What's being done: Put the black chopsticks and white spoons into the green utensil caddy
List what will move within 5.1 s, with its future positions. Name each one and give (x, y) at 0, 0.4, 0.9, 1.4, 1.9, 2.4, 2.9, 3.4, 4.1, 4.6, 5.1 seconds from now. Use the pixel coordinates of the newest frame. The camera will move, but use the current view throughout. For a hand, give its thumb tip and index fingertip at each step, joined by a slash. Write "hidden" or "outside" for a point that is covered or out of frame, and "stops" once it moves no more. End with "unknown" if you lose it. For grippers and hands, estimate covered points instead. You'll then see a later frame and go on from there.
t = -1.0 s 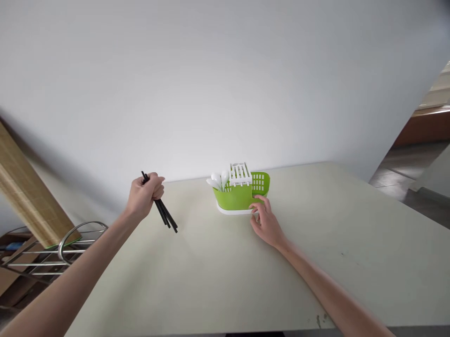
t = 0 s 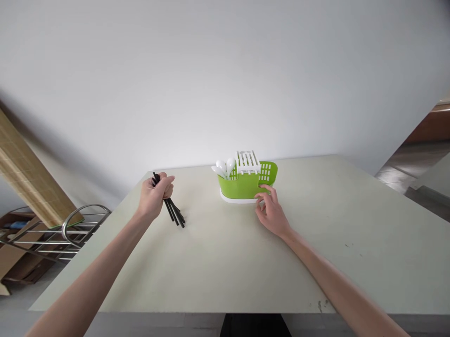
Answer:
bundle of black chopsticks: (169, 202) (169, 201) (174, 204) (176, 207) (166, 210) (154, 225) (148, 229) (146, 231) (151, 227) (147, 229) (143, 235)
left hand: (176, 178)/(156, 190) (173, 172)/(152, 182) (178, 178)/(160, 190) (187, 192)/(169, 204) (177, 205)/(168, 217) (161, 216)/(158, 212) (155, 218)/(152, 208) (158, 225)/(156, 212) (162, 218)/(153, 212) (156, 216)/(146, 211) (158, 218)/(149, 210)

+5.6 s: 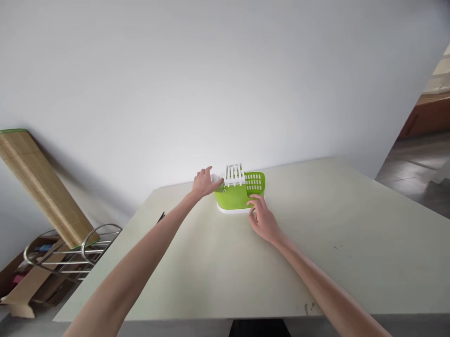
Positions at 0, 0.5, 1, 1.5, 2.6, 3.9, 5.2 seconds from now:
bunch of white spoons: (217, 181) (221, 177) (222, 177) (215, 173) (170, 232) (179, 244) (170, 250)
left hand: (221, 181)/(214, 169) (222, 181)/(221, 174) (222, 179)/(222, 175) (214, 162)/(213, 165) (175, 216)/(167, 226) (185, 227)/(182, 230) (206, 273)/(204, 254)

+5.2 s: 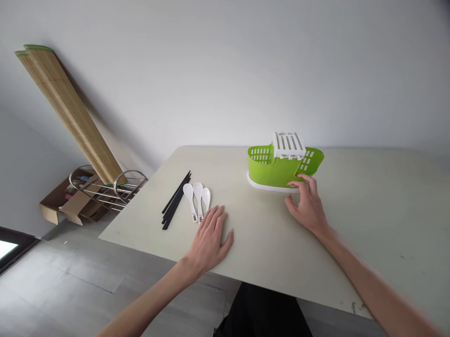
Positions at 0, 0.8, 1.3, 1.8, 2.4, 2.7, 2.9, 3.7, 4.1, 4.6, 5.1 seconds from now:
bunch of white spoons: (198, 200) (198, 200) (198, 200) (198, 200) (198, 200) (198, 200) (198, 200) (194, 200) (197, 197) (199, 197) (227, 200)
green utensil caddy: (283, 166) (223, 157) (204, 155) stops
left hand: (231, 233)/(231, 216) (223, 233)/(229, 217) (223, 233)/(228, 223) (224, 233)/(228, 219) (225, 231)/(227, 217) (224, 231)/(227, 216) (225, 231)/(228, 215) (213, 228)/(216, 214) (198, 219)/(195, 201) (201, 220)/(202, 204) (230, 227)/(230, 208)
right hand: (290, 196)/(289, 187) (231, 185)/(225, 175) (213, 182)/(209, 174) (249, 192)/(247, 180) (293, 210)/(292, 196) (297, 215)/(299, 200) (299, 217)/(303, 202) (302, 232)/(309, 214) (303, 233)/(308, 215) unknown

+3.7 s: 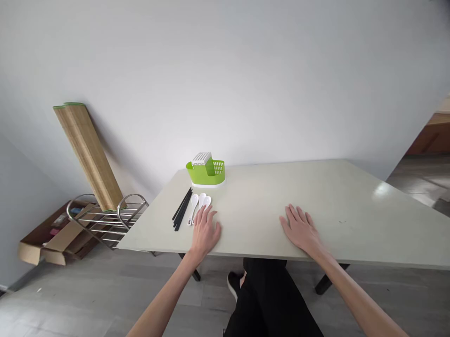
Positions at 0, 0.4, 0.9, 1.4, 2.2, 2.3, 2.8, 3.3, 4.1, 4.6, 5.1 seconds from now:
bundle of black chopsticks: (183, 209) (183, 209) (183, 209) (183, 209) (183, 209) (183, 209) (185, 200) (198, 205) (233, 212) (235, 208) (236, 211)
bunch of white spoons: (200, 205) (200, 206) (202, 205) (225, 205) (286, 199) (290, 200) (290, 202) (291, 200) (300, 202) stops
left hand: (216, 221)/(218, 211) (204, 219)/(200, 207) (206, 220)/(205, 209) (229, 222)/(228, 209) (299, 220)/(291, 202) (302, 223)/(295, 203) (195, 204)/(188, 194) (199, 214)/(198, 203) (242, 224)/(239, 206) (244, 226)/(244, 206) (243, 230)/(243, 210)

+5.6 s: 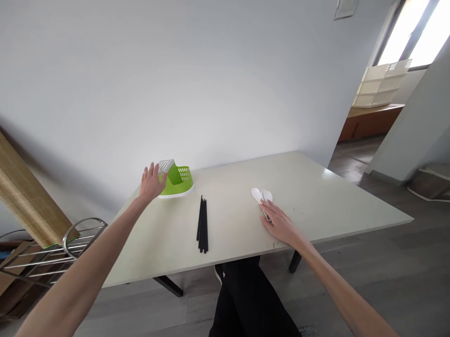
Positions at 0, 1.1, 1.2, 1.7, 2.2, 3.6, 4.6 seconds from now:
pair of black chopsticks: hidden hidden hidden hidden hidden (200, 223) (185, 212)
green utensil caddy: (174, 181) (227, 172) (228, 172) (229, 174) stops
left hand: (166, 172)/(158, 164) (232, 164)/(231, 158) (232, 165)/(232, 159) (227, 177)/(232, 164) (226, 177)/(231, 168) (202, 209)/(196, 212) (183, 216)/(177, 220)
right hand: (263, 217)/(257, 204) (266, 211)/(266, 195) (267, 210)/(267, 195) (268, 209)/(269, 195) (268, 209)/(269, 196) (269, 209)/(273, 199) (270, 210)/(273, 199)

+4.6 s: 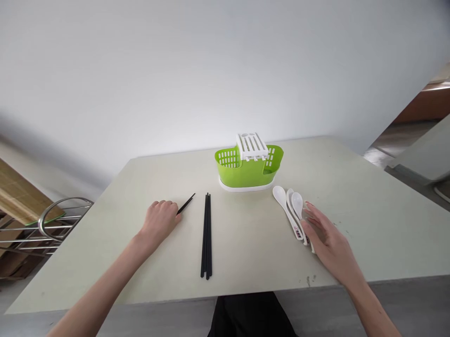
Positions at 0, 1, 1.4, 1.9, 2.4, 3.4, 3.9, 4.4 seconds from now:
pair of black chopsticks: (181, 210) (161, 191) (171, 195) (176, 193) (168, 202) (206, 168) (223, 133) (230, 141)
left hand: (177, 215)/(169, 222) (163, 188)/(162, 187) (176, 199)/(174, 193) (180, 195)/(177, 191) (172, 200)/(173, 195) (200, 157)/(197, 159) (226, 127)/(221, 127) (232, 142)/(230, 141)
right hand: (304, 223)/(306, 206) (307, 225)/(309, 206) (327, 232)/(321, 209) (234, 224)/(224, 211) (197, 228)/(189, 227) (260, 218)/(248, 197) (332, 205)/(321, 199) (316, 214)/(308, 208)

